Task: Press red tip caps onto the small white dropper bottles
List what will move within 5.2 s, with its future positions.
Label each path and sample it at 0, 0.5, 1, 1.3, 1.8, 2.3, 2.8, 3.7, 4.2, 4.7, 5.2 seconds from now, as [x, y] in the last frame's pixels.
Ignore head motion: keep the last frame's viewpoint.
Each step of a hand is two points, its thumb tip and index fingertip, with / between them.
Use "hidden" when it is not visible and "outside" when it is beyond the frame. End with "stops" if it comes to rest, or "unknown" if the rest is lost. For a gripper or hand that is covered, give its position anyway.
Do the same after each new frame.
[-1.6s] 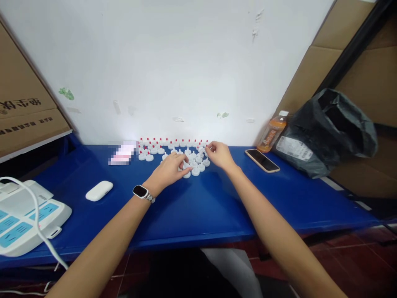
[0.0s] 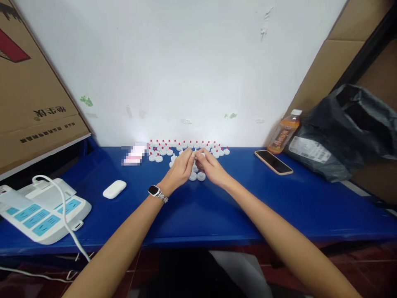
white plastic dropper nozzle: [197, 156] [197, 157] [206, 153] [205, 154] [203, 160] [203, 161] [208, 175] [205, 171] [205, 171] hidden hidden
white plastic dropper nozzle: hidden hidden hidden hidden hidden hidden [203, 148] [207, 148] [200, 149] [195, 157] [194, 157]
small red tip cap: hidden hidden hidden hidden hidden hidden hidden [206, 144] [199, 144] [189, 153] [188, 153]
left hand: [195, 155]/[193, 163] [197, 155]/[195, 163] [184, 148]/[183, 150] [187, 151]/[187, 150] [201, 160]/[201, 160] [200, 161]/[197, 162] [204, 175]/[203, 174] [197, 164]/[193, 167] [190, 155]/[190, 156] [191, 155]/[188, 162] [189, 151]/[186, 162]
right hand: [197, 152]/[197, 160] [198, 151]/[197, 159] [202, 150]/[205, 151] [203, 150]/[202, 153] [200, 150]/[195, 152] [198, 164]/[200, 164] [210, 175]/[210, 173] [207, 145]/[210, 144] [199, 147]/[198, 146] [193, 161]/[190, 154] [191, 162]/[189, 156]

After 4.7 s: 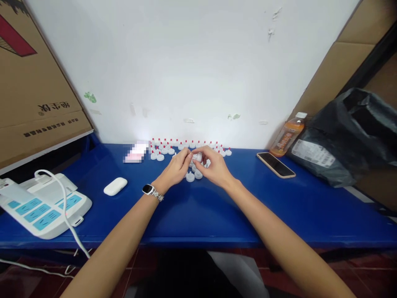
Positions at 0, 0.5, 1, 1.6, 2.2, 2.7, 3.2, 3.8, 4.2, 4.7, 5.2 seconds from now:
white plastic dropper nozzle: [197, 157] [197, 157] [197, 156] [206, 155] [212, 157] [224, 169] [215, 172] hidden hidden hidden hidden
white plastic dropper nozzle: hidden hidden hidden hidden hidden hidden hidden [220, 153] [215, 149] [199, 156] [210, 149]
small red tip cap: hidden hidden hidden hidden hidden hidden hidden [220, 149] [214, 144] [197, 152] hidden
left hand: [193, 155]/[190, 162] [192, 151]/[189, 162] [197, 149]/[191, 162] [191, 151]/[189, 151] [195, 160]/[195, 162] [206, 168]/[204, 171] [202, 171]/[199, 169] [200, 168]/[194, 165] [195, 156]/[194, 159] [199, 160]/[197, 166] [176, 139]/[177, 153]
right hand: [196, 161]/[193, 154] [193, 162]/[192, 156] [195, 155]/[197, 161] [200, 154]/[201, 156] [213, 152]/[208, 156] [222, 170]/[224, 166] [216, 172]/[212, 166] [220, 153]/[221, 152] [214, 145]/[213, 146] [201, 150]/[197, 156] [207, 148]/[205, 150]

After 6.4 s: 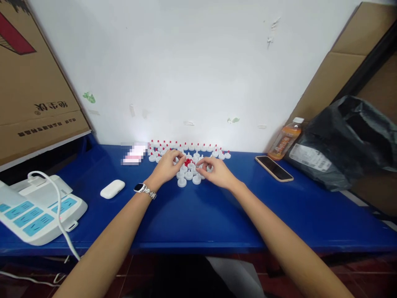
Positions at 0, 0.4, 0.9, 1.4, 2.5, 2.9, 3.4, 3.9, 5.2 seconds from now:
white plastic dropper nozzle: [203, 149] [199, 148] [202, 142] [199, 160] [198, 170] [191, 182] stops
white plastic dropper nozzle: hidden hidden hidden hidden hidden [204, 148] [204, 148] [203, 149] [198, 157]
small red tip cap: hidden [199, 144] [200, 136] [197, 155] [186, 158] hidden hidden hidden hidden
small red tip cap: hidden hidden hidden hidden hidden hidden [204, 144] [202, 145] [195, 155]
left hand: [185, 158]/[184, 162] [186, 159]/[184, 164] [186, 157]/[184, 162] [198, 162]/[194, 169] [187, 157]/[187, 159] [189, 158]/[187, 163] [191, 160]/[189, 164] [188, 157]/[186, 162] [198, 159]/[194, 167]
right hand: [198, 169]/[197, 167] [198, 146]/[201, 146] [200, 139]/[199, 139] [196, 167]/[193, 159] [195, 170]/[199, 173] [194, 181]/[191, 179] [208, 149]/[207, 149] [203, 146]/[204, 147] [198, 154]/[197, 160]

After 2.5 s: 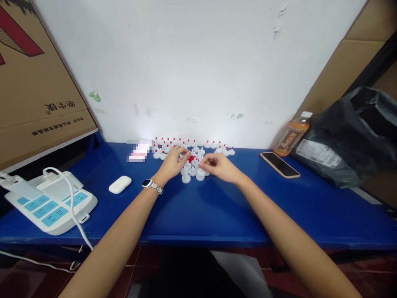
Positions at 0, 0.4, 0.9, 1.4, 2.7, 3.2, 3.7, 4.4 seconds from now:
white plastic dropper nozzle: [202, 166] [195, 178] stops
white plastic dropper nozzle: hidden [207, 144] [207, 144] [206, 146] [201, 153] [215, 151] [206, 153] hidden
small red tip cap: hidden hidden [207, 141] [205, 141] [198, 151] [191, 153] hidden hidden
left hand: [190, 153]/[190, 155] [192, 155]/[190, 160] [194, 156]/[193, 160] [191, 153]/[190, 158] [201, 155]/[197, 163] [194, 152]/[190, 153] [187, 150]/[184, 156] [185, 150]/[182, 156]
right hand: [199, 166]/[202, 169] [198, 177]/[194, 175] [211, 145]/[210, 145] [206, 142]/[208, 144] [201, 150]/[200, 156] [215, 142]/[215, 146] [206, 149]/[206, 151] [207, 152]/[206, 153]

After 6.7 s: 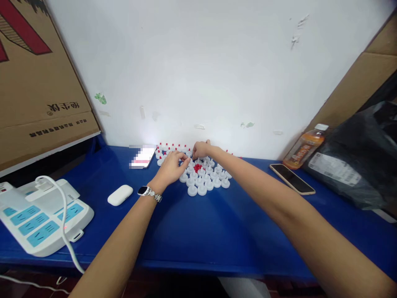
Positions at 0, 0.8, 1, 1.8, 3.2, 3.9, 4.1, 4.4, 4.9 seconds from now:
white plastic dropper nozzle: [194, 155] [191, 151] [191, 151] [201, 158] [207, 165] [211, 162] [210, 163] [223, 161] [219, 163]
small red tip cap: hidden hidden hidden [195, 155] [201, 159] [205, 159] [203, 159] [202, 159] [199, 159]
left hand: [190, 160]/[188, 164] [185, 159]/[183, 163] [185, 158]/[183, 163] [203, 165]/[200, 154] [203, 160]/[199, 169] [204, 152]/[199, 165] [208, 159]/[203, 168] [188, 145]/[188, 160] [200, 160]/[200, 158]
right hand: [193, 160]/[195, 158] [192, 151]/[193, 149] [190, 152]/[192, 149] [205, 157]/[208, 163] [206, 170]/[204, 163] [210, 168]/[207, 162] [211, 161]/[210, 163] [220, 158]/[220, 156] [216, 165]/[212, 163]

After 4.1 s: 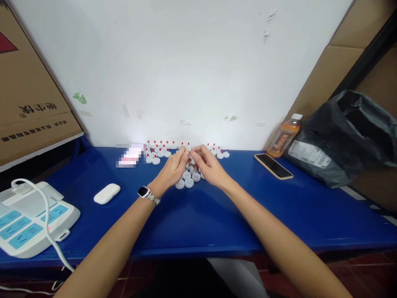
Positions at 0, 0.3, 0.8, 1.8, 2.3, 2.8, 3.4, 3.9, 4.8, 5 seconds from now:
white plastic dropper nozzle: [192, 156] [203, 153] [202, 156] [198, 155] hidden hidden hidden hidden hidden hidden
white plastic dropper nozzle: hidden [188, 148] [188, 148] [188, 148] [188, 147] [199, 152] [202, 151] [200, 156] [187, 154] hidden
small red tip cap: hidden [188, 143] [188, 143] [188, 143] [188, 143] [196, 147] [186, 150] [180, 151] hidden hidden
left hand: [190, 152]/[186, 162] [169, 140]/[171, 155] [186, 155]/[186, 153] [177, 155]/[177, 160] [178, 156]/[178, 162] [183, 152]/[185, 158] [170, 140]/[172, 153] [181, 153]/[182, 154] [172, 153]/[172, 157] [171, 154]/[171, 158]
right hand: [191, 154]/[192, 156] [200, 150]/[201, 148] [199, 158]/[197, 157] [197, 155]/[196, 156] [189, 144]/[188, 144] [199, 143]/[197, 148] [197, 150]/[196, 151] [196, 154]/[197, 157] [185, 152]/[187, 156] [182, 145]/[185, 146]

